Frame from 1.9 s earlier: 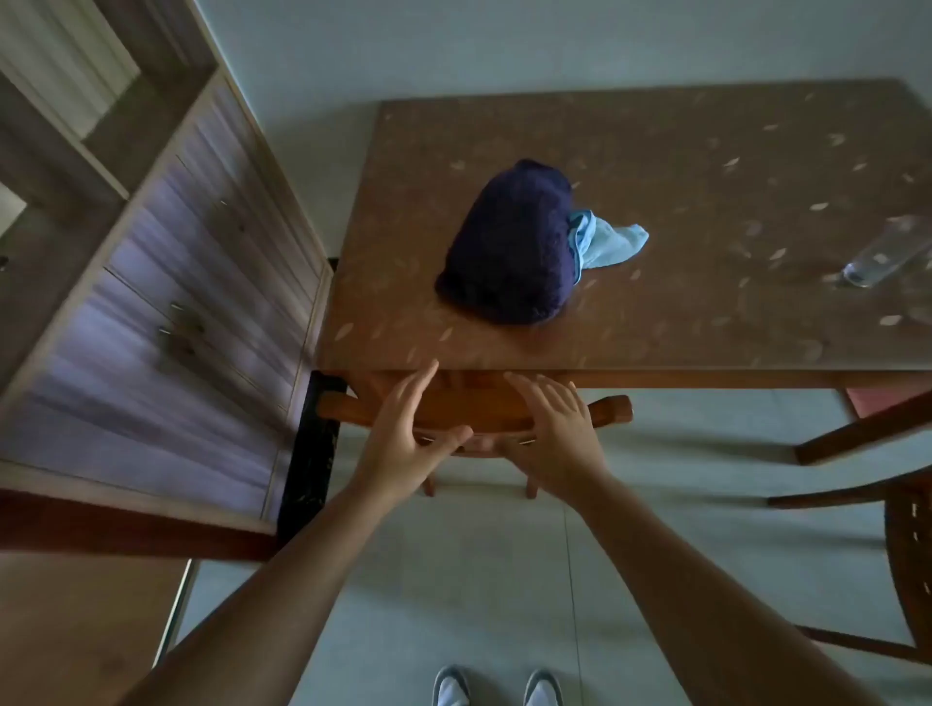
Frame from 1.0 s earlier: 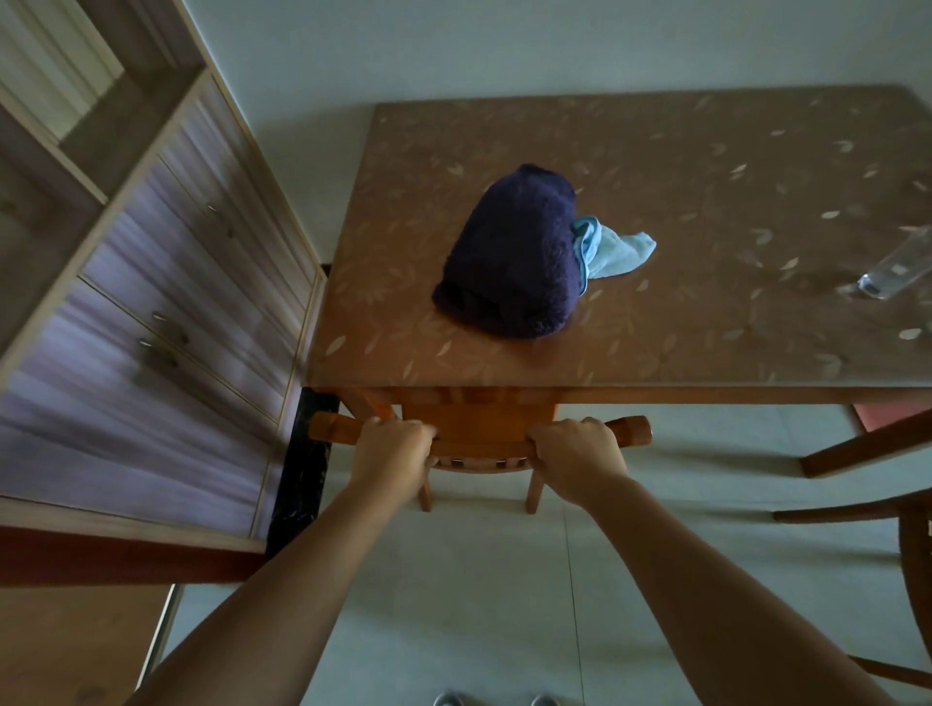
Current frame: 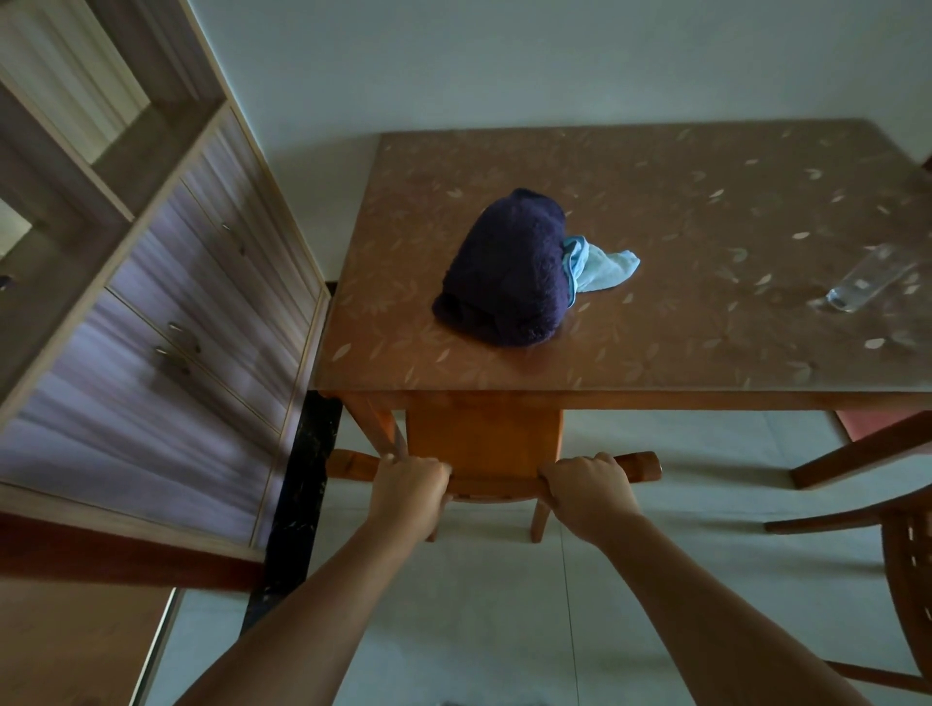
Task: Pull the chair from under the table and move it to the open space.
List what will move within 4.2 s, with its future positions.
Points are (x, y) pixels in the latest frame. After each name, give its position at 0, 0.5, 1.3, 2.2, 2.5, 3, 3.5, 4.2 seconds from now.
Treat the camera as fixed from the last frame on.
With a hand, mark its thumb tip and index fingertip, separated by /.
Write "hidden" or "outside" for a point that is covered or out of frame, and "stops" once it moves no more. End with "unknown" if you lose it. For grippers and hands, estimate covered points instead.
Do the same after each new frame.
wooden chair: (488, 463) (494, 475) (498, 506) (501, 504) (507, 513) (553, 618) outside outside
left hand: (447, 487)/(440, 478) (457, 500)/(451, 491) (454, 548)/(455, 534) (421, 536)/(427, 537) (423, 496)/(431, 493) (438, 555)/(455, 538) outside outside
right hand: (537, 484)/(548, 488) (552, 497)/(559, 500) (557, 545)/(563, 540) (600, 539)/(591, 531) (596, 514)/(599, 503) (661, 562)/(660, 547) outside outside

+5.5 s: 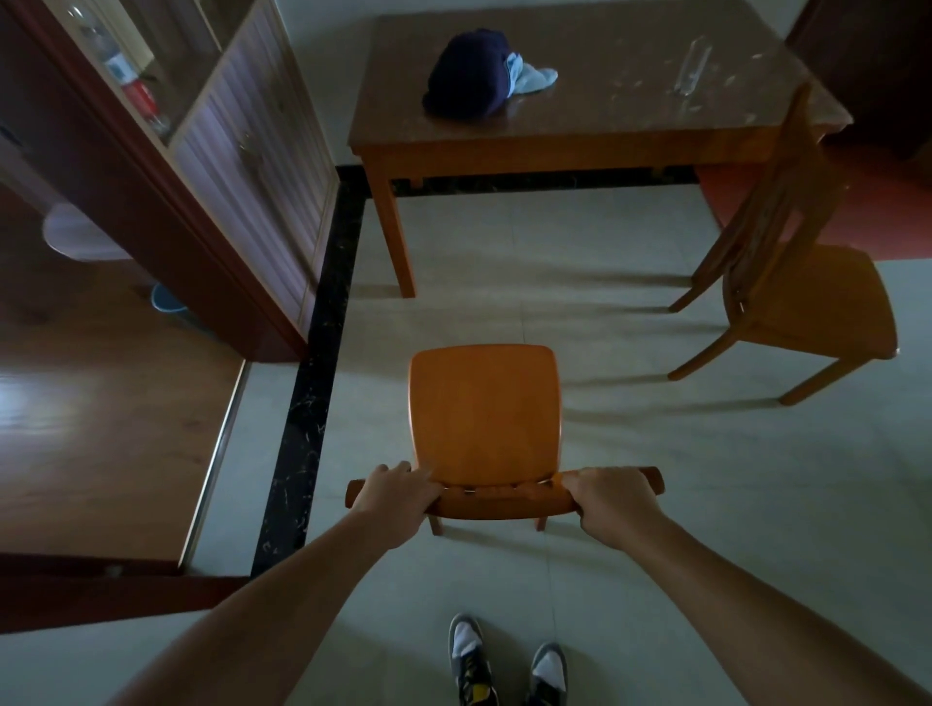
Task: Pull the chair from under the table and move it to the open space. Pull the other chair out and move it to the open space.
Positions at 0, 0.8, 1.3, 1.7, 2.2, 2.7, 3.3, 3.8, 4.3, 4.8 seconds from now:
left hand: (427, 498)/(435, 492) (511, 304)/(502, 251) outside outside outside outside outside outside outside (782, 118)/(845, 102)
right hand: (584, 501)/(567, 492) (617, 288)/(594, 239) outside outside outside outside outside outside outside (799, 122)/(839, 147)

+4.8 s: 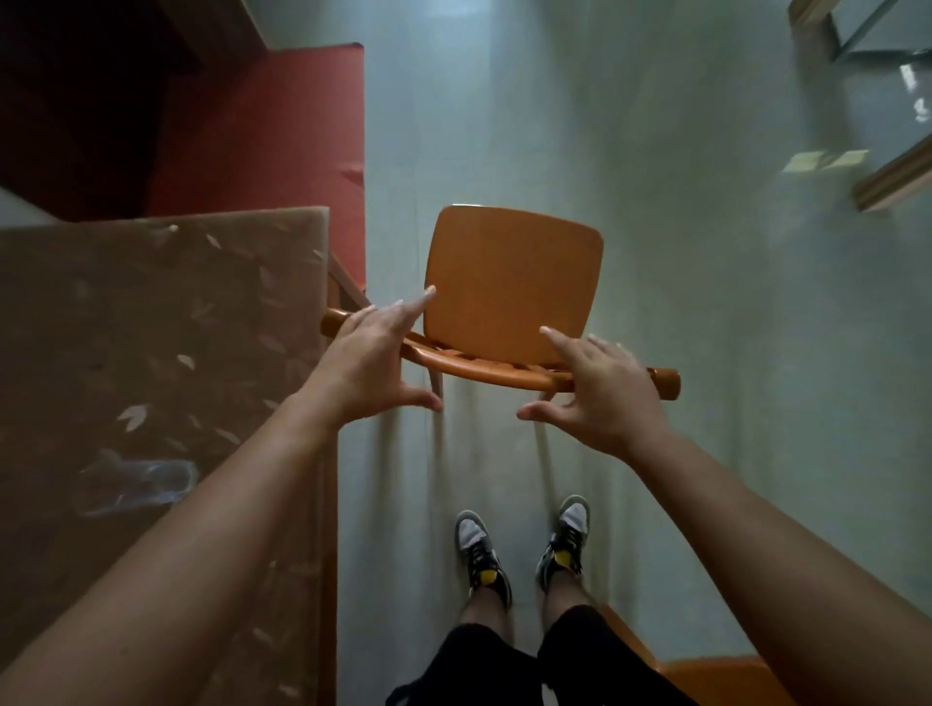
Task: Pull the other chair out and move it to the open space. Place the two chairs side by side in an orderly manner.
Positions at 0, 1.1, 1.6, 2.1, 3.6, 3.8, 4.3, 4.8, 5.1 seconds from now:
wooden chair: (507, 320) (518, 311) (529, 331) (528, 346) (733, 482) (772, 489) (781, 490) (767, 489) (772, 490)
left hand: (447, 404)/(432, 288) (456, 302)/(464, 307) (486, 277)/(489, 267) (497, 248)/(488, 235) outside outside outside outside outside
right hand: (517, 409)/(544, 330) (628, 318)/(639, 316) (670, 258)/(681, 250) (662, 205)/(679, 170) outside outside outside outside outside

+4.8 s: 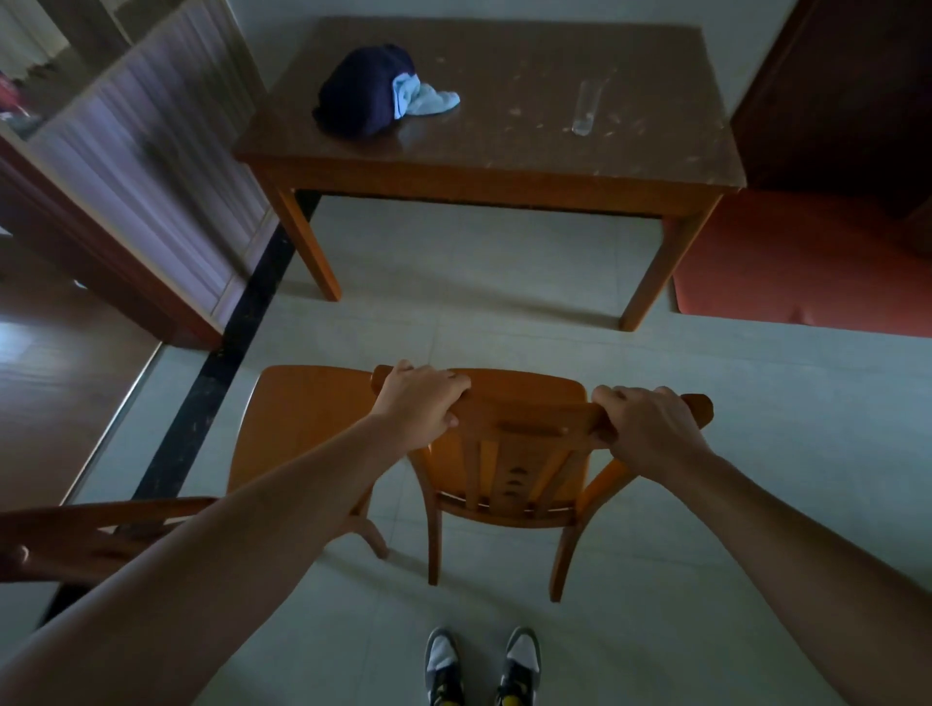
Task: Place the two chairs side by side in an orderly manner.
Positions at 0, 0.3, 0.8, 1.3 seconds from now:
wooden chair: (513, 469) (505, 486) (494, 544) (502, 565)
left hand: (459, 414)/(461, 396) (454, 447)/(454, 430) (439, 559)/(440, 553) (434, 599)/(445, 591)
right hand: (602, 419)/(604, 415) (598, 458)/(604, 452) (588, 587)/(583, 571) (575, 646)/(564, 626)

